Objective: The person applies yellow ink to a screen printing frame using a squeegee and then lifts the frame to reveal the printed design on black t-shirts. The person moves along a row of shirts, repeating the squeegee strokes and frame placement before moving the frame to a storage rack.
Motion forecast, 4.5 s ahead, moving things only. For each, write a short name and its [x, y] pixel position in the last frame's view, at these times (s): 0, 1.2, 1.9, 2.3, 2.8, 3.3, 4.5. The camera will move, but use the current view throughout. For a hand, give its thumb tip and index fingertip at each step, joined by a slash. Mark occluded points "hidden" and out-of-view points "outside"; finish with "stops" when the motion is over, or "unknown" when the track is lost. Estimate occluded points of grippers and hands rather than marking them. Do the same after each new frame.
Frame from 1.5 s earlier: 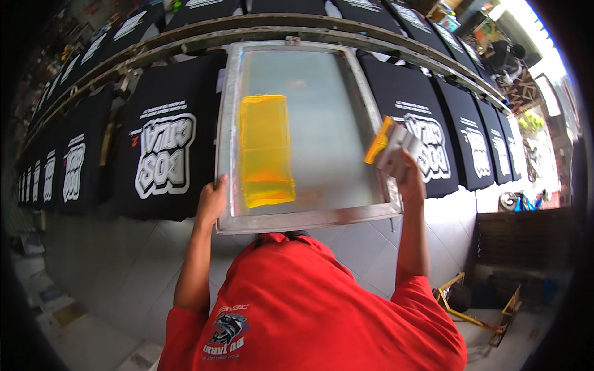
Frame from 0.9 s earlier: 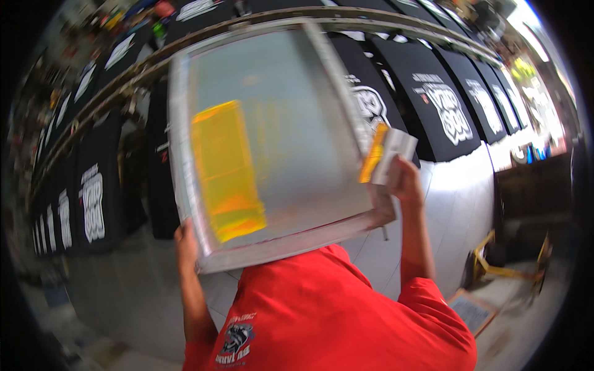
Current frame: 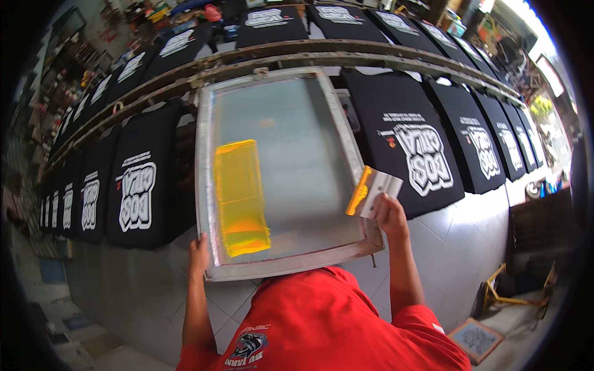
aluminum screen printing frame: [280, 172] [283, 163] [275, 162] [272, 165] [278, 165] [259, 174] [124, 195]
metal-handled squeegee: [375, 194] [307, 149] [247, 148] [249, 184] [318, 160] [377, 175] [170, 203]
left hand: [203, 234]/[208, 241] [223, 217]/[223, 231] [232, 216]/[231, 230] [228, 215]/[231, 228] [227, 212]/[230, 226] [197, 217]/[202, 230] [103, 225]/[110, 231]
right hand: [385, 195]/[380, 202] [313, 149]/[320, 143] [256, 148]/[255, 143] [258, 182]/[256, 178] [322, 159]/[324, 156] [386, 177]/[382, 171] [169, 207]/[176, 200]

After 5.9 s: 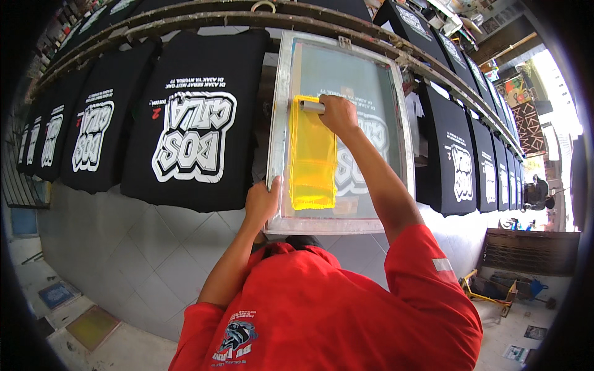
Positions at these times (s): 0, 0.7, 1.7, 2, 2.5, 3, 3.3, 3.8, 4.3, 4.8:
aluminum screen printing frame: [342, 133] [345, 135] [220, 126] [161, 133] [171, 126] [184, 123] [176, 118] [183, 116] [173, 119] [177, 122]
metal-handled squeegee: [314, 106] [380, 147] [360, 182] [246, 164] [268, 153] [290, 149] [269, 132] [151, 92] [144, 148] [255, 136]
left hand: [279, 179]/[269, 190] [278, 174]/[269, 188] [136, 173]/[141, 183] [93, 173]/[101, 182] [108, 166]/[115, 175] [120, 162]/[123, 177] [126, 166]/[128, 180] [130, 164]/[134, 176] [131, 166]/[135, 177] [122, 161]/[126, 176]
right hand: [325, 111]/[324, 105] [389, 148]/[384, 144] [371, 191]/[366, 182] [254, 168]/[256, 155] [274, 157]/[274, 147] [295, 155]/[295, 146] [272, 136]/[282, 126] [157, 94]/[161, 86] [151, 148]/[151, 143] [255, 138]/[264, 133]

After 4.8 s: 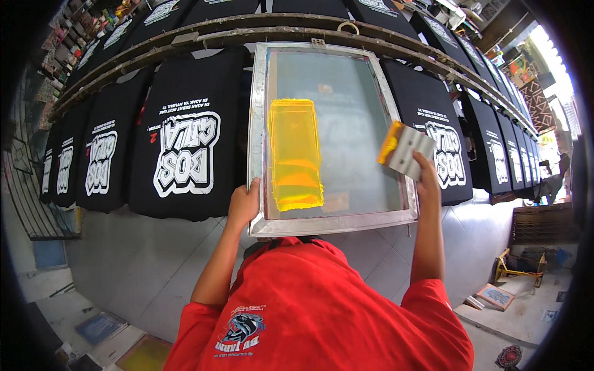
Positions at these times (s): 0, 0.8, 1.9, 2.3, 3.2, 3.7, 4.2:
aluminum screen printing frame: [327, 137] [195, 146] [173, 146] [175, 141] [162, 139] [167, 141] [163, 144]
metal-handled squeegee: [407, 150] [273, 175] [263, 172] [268, 174] [152, 135] [162, 151] [262, 160]
left hand: [257, 179]/[253, 196] [124, 198]/[132, 206] [125, 185]/[131, 193] [131, 188]/[135, 196] [139, 189]/[143, 199] [139, 184]/[143, 193] [120, 182]/[128, 192]
right hand: [412, 152]/[409, 147] [286, 181]/[284, 170] [266, 175]/[271, 167] [271, 176]/[279, 166] [157, 139]/[156, 133] [158, 155]/[169, 149] [264, 160]/[270, 155]

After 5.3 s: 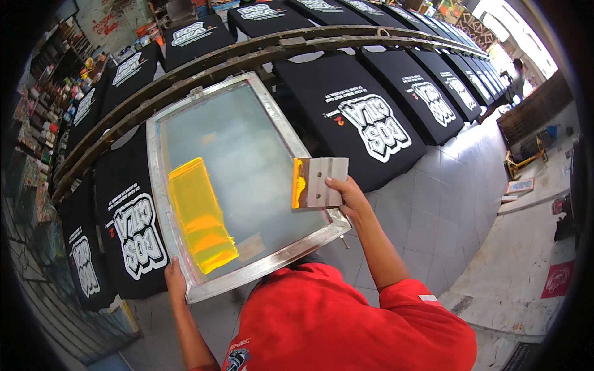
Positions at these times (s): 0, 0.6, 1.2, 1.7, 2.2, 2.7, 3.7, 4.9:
aluminum screen printing frame: [234, 184] [237, 174] [239, 172] [238, 171] [230, 174] [234, 174] [146, 222] [123, 233]
metal-handled squeegee: [320, 183] [334, 166] [341, 164] [224, 150] [200, 173] [226, 188] [232, 216] [188, 232]
left hand: [174, 256]/[184, 260] [190, 244]/[197, 250] [198, 243]/[203, 253] [202, 239]/[208, 247] [204, 239]/[210, 248] [203, 234]/[208, 243] [120, 279]/[128, 281] [110, 278]/[118, 280]
right hand: [328, 181]/[323, 173] [342, 165]/[338, 158] [348, 163]/[346, 155] [233, 152]/[235, 142] [208, 169]/[206, 166] [234, 192]/[237, 183] [242, 219]/[241, 207] [188, 237]/[194, 224]

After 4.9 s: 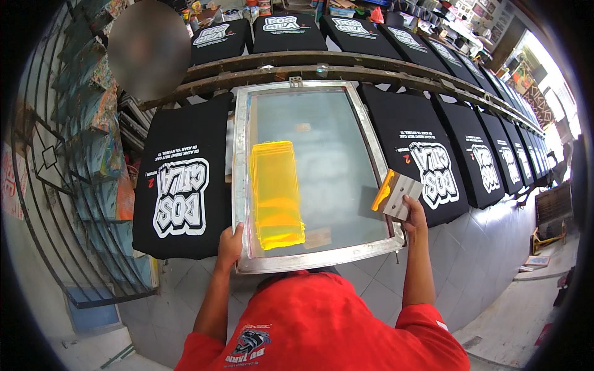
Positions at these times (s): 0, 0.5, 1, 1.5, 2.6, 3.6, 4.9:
aluminum screen printing frame: [308, 174] [308, 173] [304, 170] [296, 173] [227, 185] [164, 192] [159, 187]
metal-handled squeegee: [397, 195] [391, 178] [268, 148] [278, 192] [355, 216] [235, 216] [147, 179]
left hand: [239, 224]/[243, 229] [246, 225]/[245, 232] [251, 222]/[246, 232] [256, 221]/[253, 231] [167, 230]/[173, 234] [128, 228]/[134, 233] [141, 229]/[144, 239]
right hand: [405, 198]/[400, 190] [398, 181]/[397, 170] [279, 149]/[279, 143] [291, 194]/[291, 184] [360, 222]/[358, 209] [236, 220]/[244, 209] [150, 180]/[152, 177]

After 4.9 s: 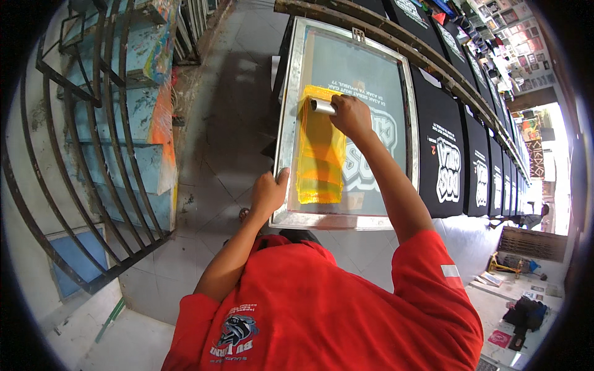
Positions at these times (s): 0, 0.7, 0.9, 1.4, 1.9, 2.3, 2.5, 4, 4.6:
aluminum screen printing frame: [351, 125] [356, 134] [358, 137] [214, 61] [110, 22] outside outside outside outside
metal-handled squeegee: [324, 107] [434, 171] [422, 180] [331, 130] [224, 50] outside outside outside outside
left hand: [288, 170]/[275, 183] [283, 163]/[271, 175] [273, 167]/[267, 176] [86, 183]/[87, 181] [32, 161]/[38, 166] [61, 53]/[57, 51] [89, 17]/[82, 15] outside outside
right hand: [336, 111]/[337, 107] [442, 175]/[436, 171] [430, 183]/[424, 178] [351, 137]/[336, 120] [238, 46]/[233, 40] outside outside outside outside

